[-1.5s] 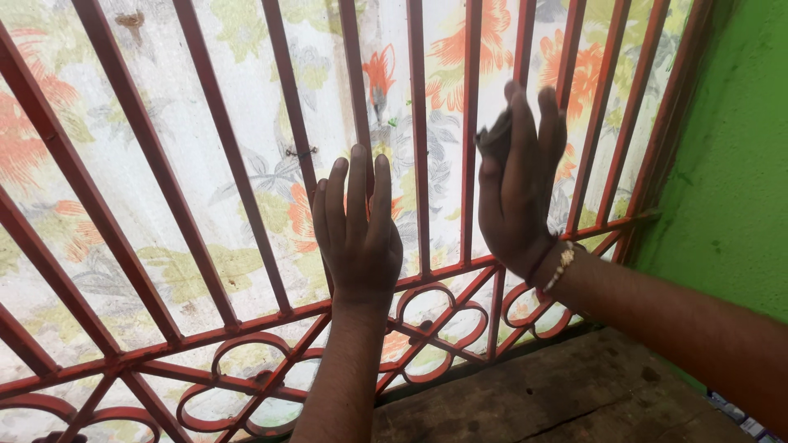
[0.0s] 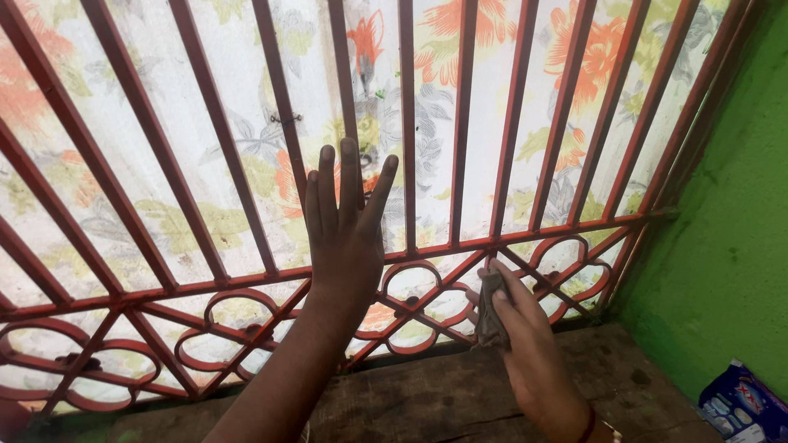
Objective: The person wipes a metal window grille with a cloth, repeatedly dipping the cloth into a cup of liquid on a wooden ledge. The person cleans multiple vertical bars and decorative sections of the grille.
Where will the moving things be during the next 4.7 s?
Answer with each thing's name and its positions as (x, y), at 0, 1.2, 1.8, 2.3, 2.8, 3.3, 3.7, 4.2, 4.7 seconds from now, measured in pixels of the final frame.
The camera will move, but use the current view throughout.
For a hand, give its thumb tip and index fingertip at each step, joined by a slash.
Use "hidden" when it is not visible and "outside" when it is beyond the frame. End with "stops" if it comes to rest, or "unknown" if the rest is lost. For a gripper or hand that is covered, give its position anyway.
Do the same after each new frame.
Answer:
dark grey folded cloth: (491, 310) (466, 361) (351, 384) (367, 372) (421, 152) (430, 67) (437, 75) (445, 178) (439, 166)
left hand: (353, 209)/(385, 157) (471, 376)/(459, 331) (355, 382)/(348, 344) (368, 376)/(365, 334) (417, 157)/(405, 112) (455, 104)/(404, 23) (455, 98)/(431, 23) (434, 100)/(458, 50) (454, 145)/(477, 91)
right hand: (500, 291)/(490, 265) (520, 335)/(474, 334) (551, 212)/(540, 192) (505, 210)/(499, 219) (515, 197)/(503, 214) (515, 197)/(503, 220) stops

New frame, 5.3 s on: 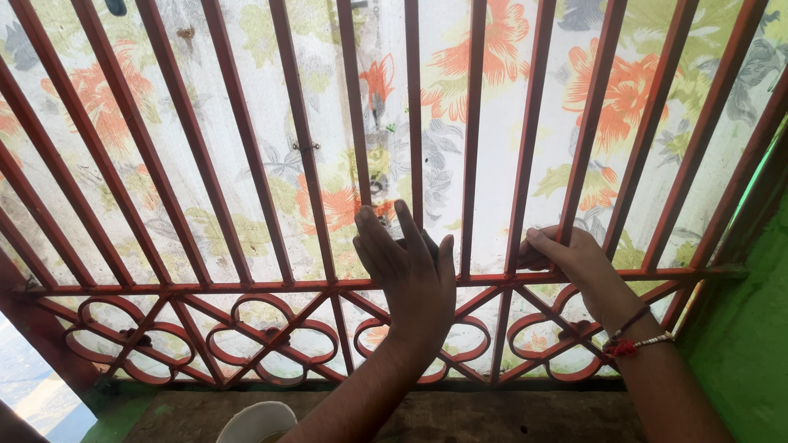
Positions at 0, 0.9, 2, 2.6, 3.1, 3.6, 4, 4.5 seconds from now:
dark grey folded cloth: (425, 252) (419, 274) (422, 72) (424, 260) (431, 154) (425, 145) (429, 247) (427, 62)
left hand: (448, 240)/(399, 206) (429, 263)/(382, 224) (437, 62)/(417, 17) (433, 247)/(415, 209) (437, 134)/(406, 65) (433, 137)/(404, 76) (434, 246)/(424, 207) (431, 46)/outside

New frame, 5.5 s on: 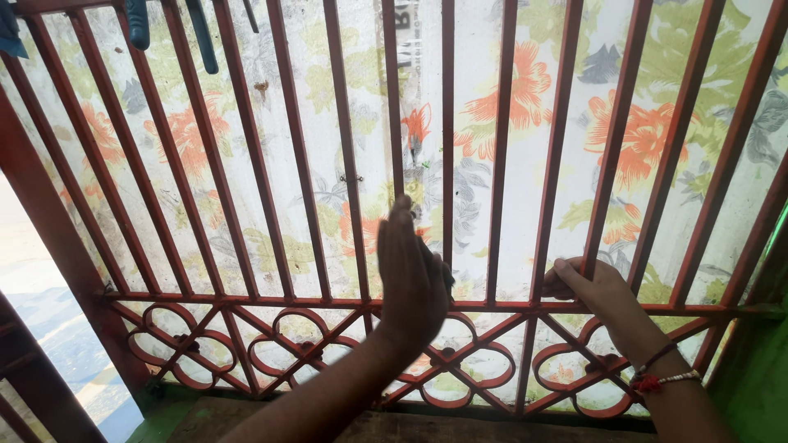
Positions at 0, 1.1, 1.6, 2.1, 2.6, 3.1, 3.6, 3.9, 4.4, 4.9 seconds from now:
dark grey folded cloth: (436, 273) (414, 66) (414, 165) (414, 273) (417, 95) (417, 209) (416, 277) (410, 243) (401, 121) (406, 230)
left hand: (431, 252)/(411, 213) (416, 44)/outside (414, 137)/(386, 97) (418, 270)/(415, 232) (411, 78)/(385, 21) (418, 202)/(393, 161) (417, 277)/(411, 238) (398, 223)/(381, 183) (418, 122)/(373, 71) (421, 229)/(402, 187)

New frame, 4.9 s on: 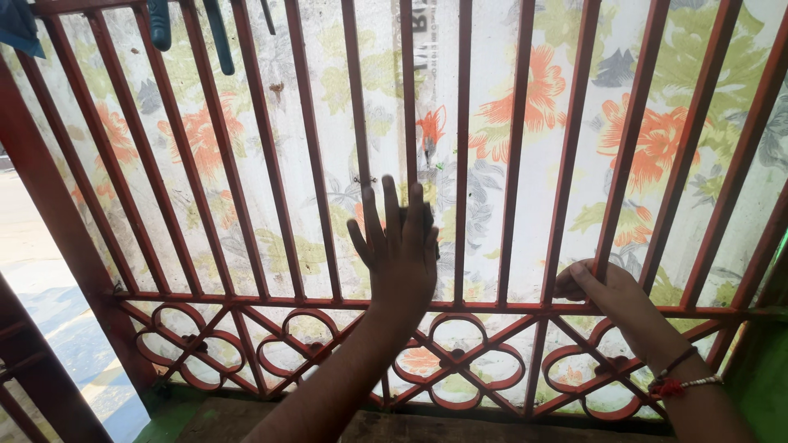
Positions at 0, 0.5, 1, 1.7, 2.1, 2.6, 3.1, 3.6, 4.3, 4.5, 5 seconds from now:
dark grey folded cloth: (419, 229) (419, 278) (369, 94) (375, 188) (379, 256) (366, 247) (371, 201) (379, 280) (364, 86) (360, 104) (359, 187)
left hand: (433, 228)/(416, 186) (417, 263)/(401, 229) (373, 94)/(341, 39) (380, 184)/(348, 141) (389, 259)/(363, 220) (365, 239)/(333, 199) (385, 204)/(346, 161) (385, 283)/(365, 243) (378, 85)/(344, 24) (370, 105)/(331, 50) (367, 180)/(335, 134)

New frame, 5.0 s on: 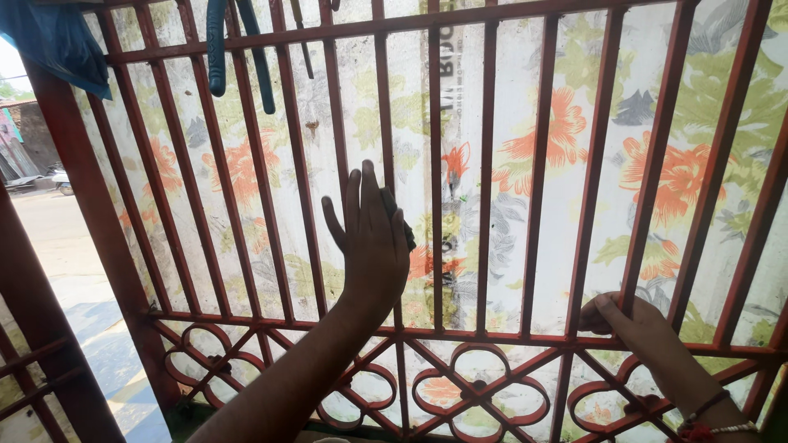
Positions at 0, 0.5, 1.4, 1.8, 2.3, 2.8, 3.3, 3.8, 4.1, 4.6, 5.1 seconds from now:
dark grey folded cloth: (393, 219) (405, 300) (339, 162) (343, 183) (357, 295) (346, 148) (350, 225) (360, 322) (347, 224) (341, 192) (353, 305)
left hand: (400, 213)/(372, 171) (412, 301)/(393, 261) (346, 159)/(306, 121) (355, 184)/(319, 145) (365, 299)/(347, 263) (351, 150)/(318, 110) (361, 226)/(325, 195) (363, 311)/(340, 281) (349, 208)/(313, 173) (354, 194)/(315, 155) (362, 309)/(340, 274)

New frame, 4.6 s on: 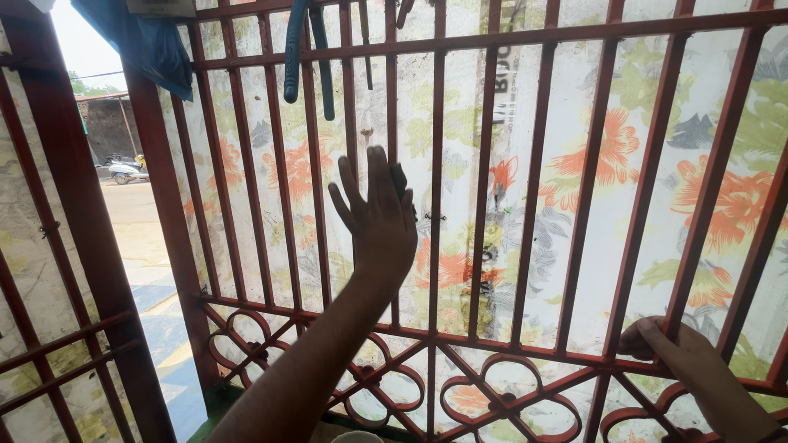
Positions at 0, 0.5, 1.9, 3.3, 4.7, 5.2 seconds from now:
dark grey folded cloth: (398, 190) (397, 298) (360, 306) (361, 301) (361, 294) (305, 208)
left hand: (409, 192)/(379, 154) (405, 303)/(388, 267) (367, 310)/(354, 273) (367, 308)/(361, 272) (370, 302)/(365, 267) (310, 207)/(270, 179)

